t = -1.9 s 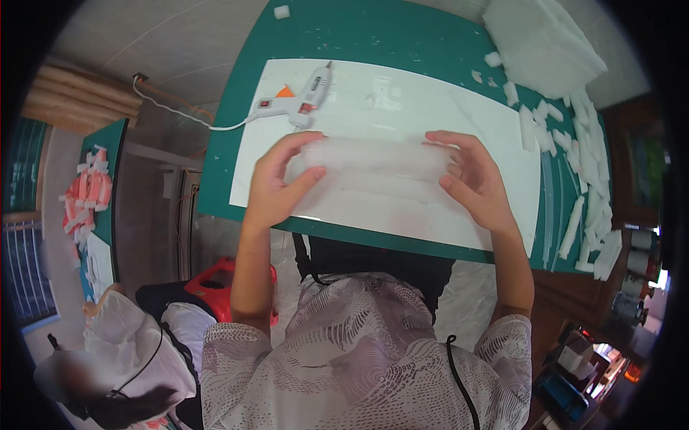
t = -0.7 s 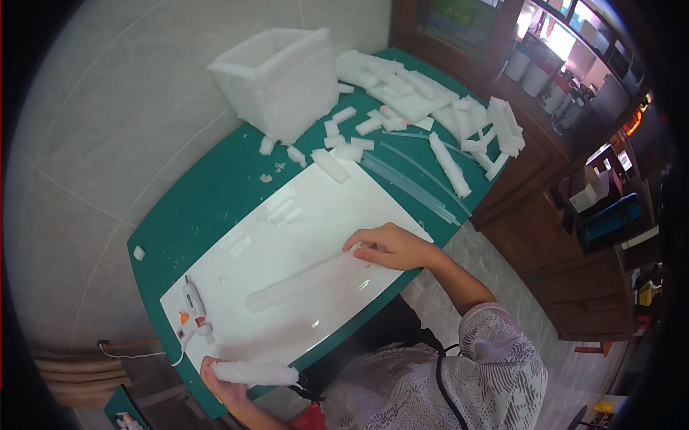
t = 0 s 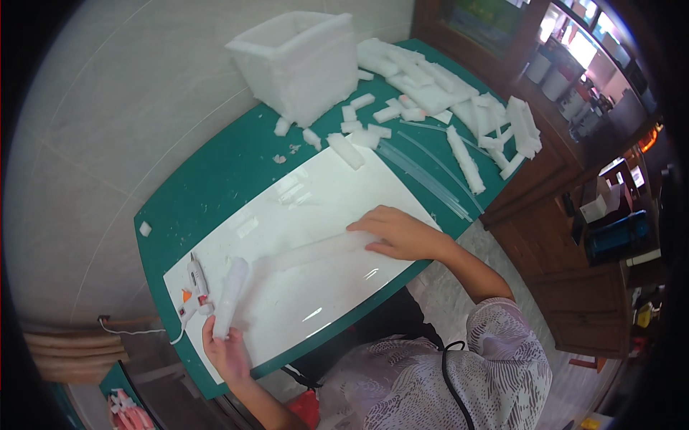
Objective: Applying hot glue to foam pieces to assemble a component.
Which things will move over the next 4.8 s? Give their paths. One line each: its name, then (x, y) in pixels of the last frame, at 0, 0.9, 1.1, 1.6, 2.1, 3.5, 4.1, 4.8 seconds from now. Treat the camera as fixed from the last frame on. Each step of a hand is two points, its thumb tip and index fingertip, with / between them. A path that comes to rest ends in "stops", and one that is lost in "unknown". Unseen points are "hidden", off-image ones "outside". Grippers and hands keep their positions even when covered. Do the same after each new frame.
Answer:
thick white foam roll: (229, 298) (228, 297) (218, 311) (247, 274) (271, 274) (258, 281) (243, 284) (258, 278)
long white foam strip: (312, 254) (424, 136) stops
medium white foam strip: hidden (439, 77) (409, 83) (279, 291) stops
short white foam block: (365, 139) (365, 139) (365, 139) (365, 139) (365, 139) (362, 140) (351, 166) (306, 252)
left hand: (216, 341)/(212, 318) (216, 342)/(212, 320) (211, 352)/(204, 334) (232, 317)/(215, 297) (251, 311)/(235, 289) (239, 316)/(222, 297) (226, 322)/(216, 304) (239, 314)/(221, 293)
right hand: (372, 249)/(353, 227) (447, 81)/(453, 73) (427, 80)/(424, 78) (308, 267)/(295, 251) (317, 259)/(294, 236) (364, 149)/(357, 126) (357, 173)/(343, 148) (315, 269)/(300, 244)

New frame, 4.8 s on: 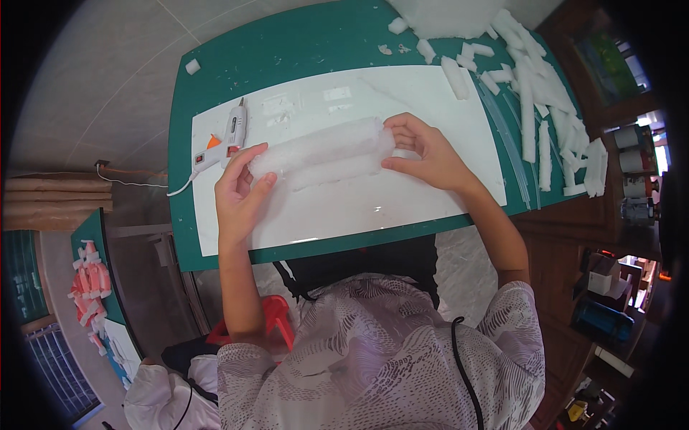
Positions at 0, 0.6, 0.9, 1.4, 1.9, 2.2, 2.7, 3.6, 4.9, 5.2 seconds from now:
thick white foam roll: (318, 146) (326, 150) (324, 152) (304, 158) (270, 149) (325, 143) (314, 142) (249, 197) (213, 190) (277, 162)
short white foam block: (385, 143) (396, 156) (395, 157) (369, 155) (445, 129) (482, 141) (464, 141) (423, 141) (432, 142) (432, 142)
small white foam block: (466, 63) (466, 63) (466, 63) (466, 63) (466, 63) (466, 63) (466, 63) (466, 63) (467, 49) (477, 79)
left hand: (274, 178)/(264, 147) (285, 179)/(277, 149) (282, 180)/(274, 149) (264, 183)/(259, 157) (233, 186)/(222, 158) (280, 179)/(266, 155) (281, 190)/(265, 168) (213, 233)/(213, 214) (213, 240)/(209, 217) (243, 207)/(231, 196)
right hand: (384, 165)/(381, 133) (376, 172)/(384, 151) (373, 171)/(383, 153) (361, 175)/(362, 156) (433, 145)/(439, 127) (474, 151)/(479, 131) (464, 132)/(481, 127) (438, 164)/(438, 142) (463, 65)/(462, 32) (463, 88)/(464, 82)

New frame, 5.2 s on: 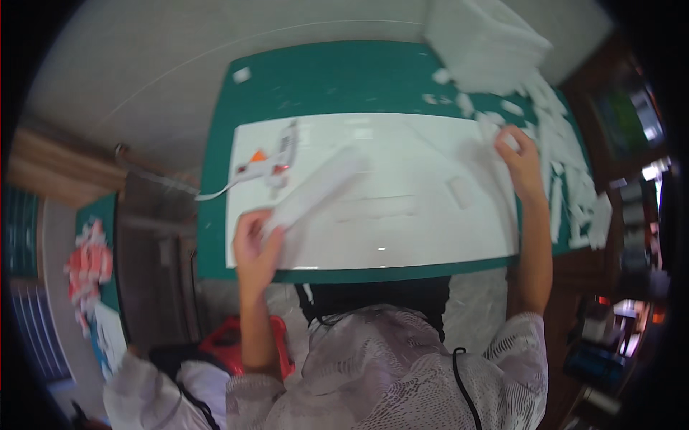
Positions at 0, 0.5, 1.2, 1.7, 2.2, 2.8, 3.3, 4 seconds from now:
thick white foam roll: (314, 190) (345, 122) stops
medium white foam strip: (375, 209) (375, 209) (375, 209) (375, 209) (375, 209) (375, 209) (375, 209) (360, 203)
small white foam block: (508, 140) (476, 182) (442, 191) (410, 191) (386, 197) (385, 199) (383, 199) (344, 210)
white hot glue gun: (278, 159) (279, 158) (254, 169) (262, 235) (289, 241) (288, 239) (288, 248) (262, 229)
left hand: (277, 229)/(266, 216) (258, 179)/(265, 154) (235, 191)/(242, 169) (260, 252)/(256, 230) (286, 256)/(280, 248) (287, 254)/(278, 250) (283, 264)/(275, 256) (263, 245)/(254, 228)
right hand: (492, 145)/(493, 139) (471, 189)/(481, 178) (445, 187)/(438, 173) (415, 191)/(404, 180) (392, 203)/(390, 185) (387, 207)/(385, 191) (388, 208)/(385, 189) (360, 217)/(349, 189)

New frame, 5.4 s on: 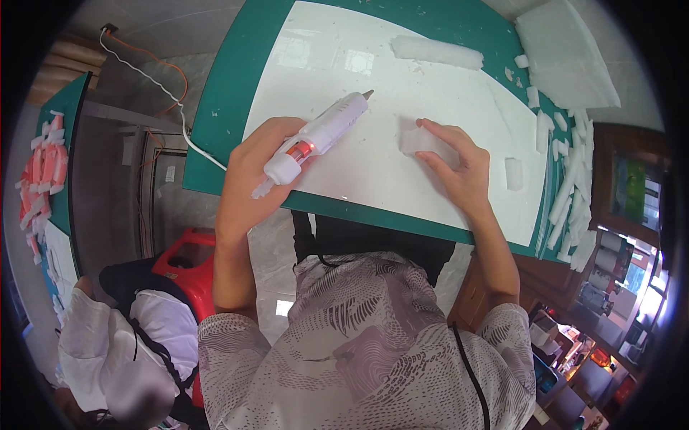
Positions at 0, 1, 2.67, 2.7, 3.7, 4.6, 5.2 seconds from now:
medium white foam strip: (431, 142) (429, 144) (455, 164) (452, 160) (474, 158) stops
short white foam block: (514, 174) (514, 174) (514, 174) (514, 174) (514, 174) (543, 255) (557, 264)
small white foam block: (412, 139) (414, 138) (422, 148) (420, 144) (461, 121) stops
white hot glue gun: (318, 137) (308, 135) (283, 124) (286, 122) (266, 103) (334, 155) (349, 163)
rectangular white foam frame: hidden hidden (605, 269) (605, 269) (605, 269) (605, 269) (583, 231)
left hand: (309, 155)/(307, 126) (301, 154)/(300, 128) (292, 148)/(305, 112) (294, 147)/(305, 112) (258, 122)/(261, 107) (329, 172)/(333, 149) (344, 177)/(350, 156)
right hand: (422, 156)/(424, 122) (417, 155)/(420, 126) (445, 170)/(484, 135) (446, 176)/(477, 143) (535, 218)/(542, 210) (541, 253)/(547, 242) (575, 241)/(583, 262)

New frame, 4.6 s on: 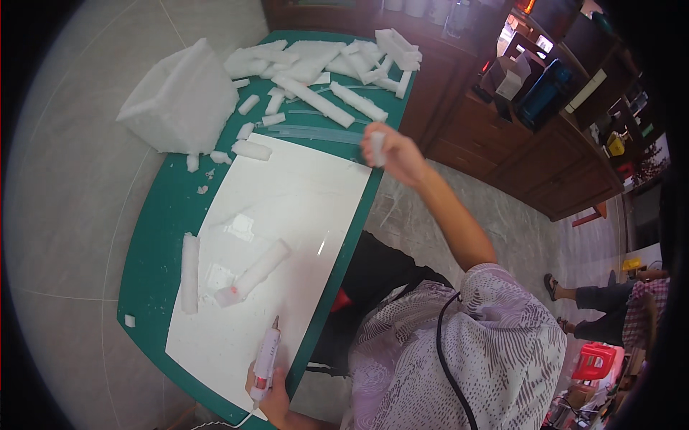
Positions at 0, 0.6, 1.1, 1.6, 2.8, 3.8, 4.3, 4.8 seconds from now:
short white foam block: (378, 148) (401, 104) (415, 79) (427, 80) (412, 57) (382, 106) (288, 223) (289, 226)
white hot glue gun: (265, 360) (270, 353) (270, 350) (267, 348) (269, 350) (276, 350) (285, 321) (278, 302)
rectangular white foam frame: (367, 62) (364, 61) (370, 37) (408, 28) (397, 41) stops
left hand: (275, 367)/(262, 358) (279, 360)/(266, 349) (280, 357)/(265, 347) (277, 355)/(266, 345) (278, 357)/(263, 347) (287, 359)/(272, 349) (292, 332)/(276, 321) (283, 311)/(273, 311)
right hand: (377, 147)/(366, 137) (381, 66)/(409, 48) (411, 60)/(402, 67) (435, 62)/(411, 60) (402, 53)/(423, 42) (384, 119)/(373, 90) (299, 230)/(279, 215) (304, 232)/(280, 214)

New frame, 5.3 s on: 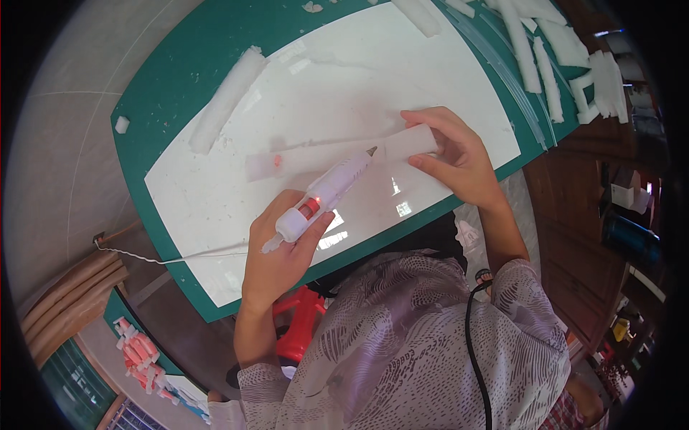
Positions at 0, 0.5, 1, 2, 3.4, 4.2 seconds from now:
short white foam block: (410, 143) (406, 145) (407, 145) (406, 144) (377, 138) (376, 139)
white hot glue gun: (325, 196) (327, 202) (314, 225) (235, 273) stops
left hand: (328, 215)/(314, 210) (329, 221)/(314, 216) (316, 243)/(304, 224) (219, 265)/(205, 238) (267, 181)/(262, 160) (263, 173)/(261, 159)
right hand: (414, 160)/(403, 116) (412, 164)/(401, 121) (412, 166)/(401, 121) (413, 158)/(397, 120) (394, 151)/(355, 111) (391, 149)/(352, 111)

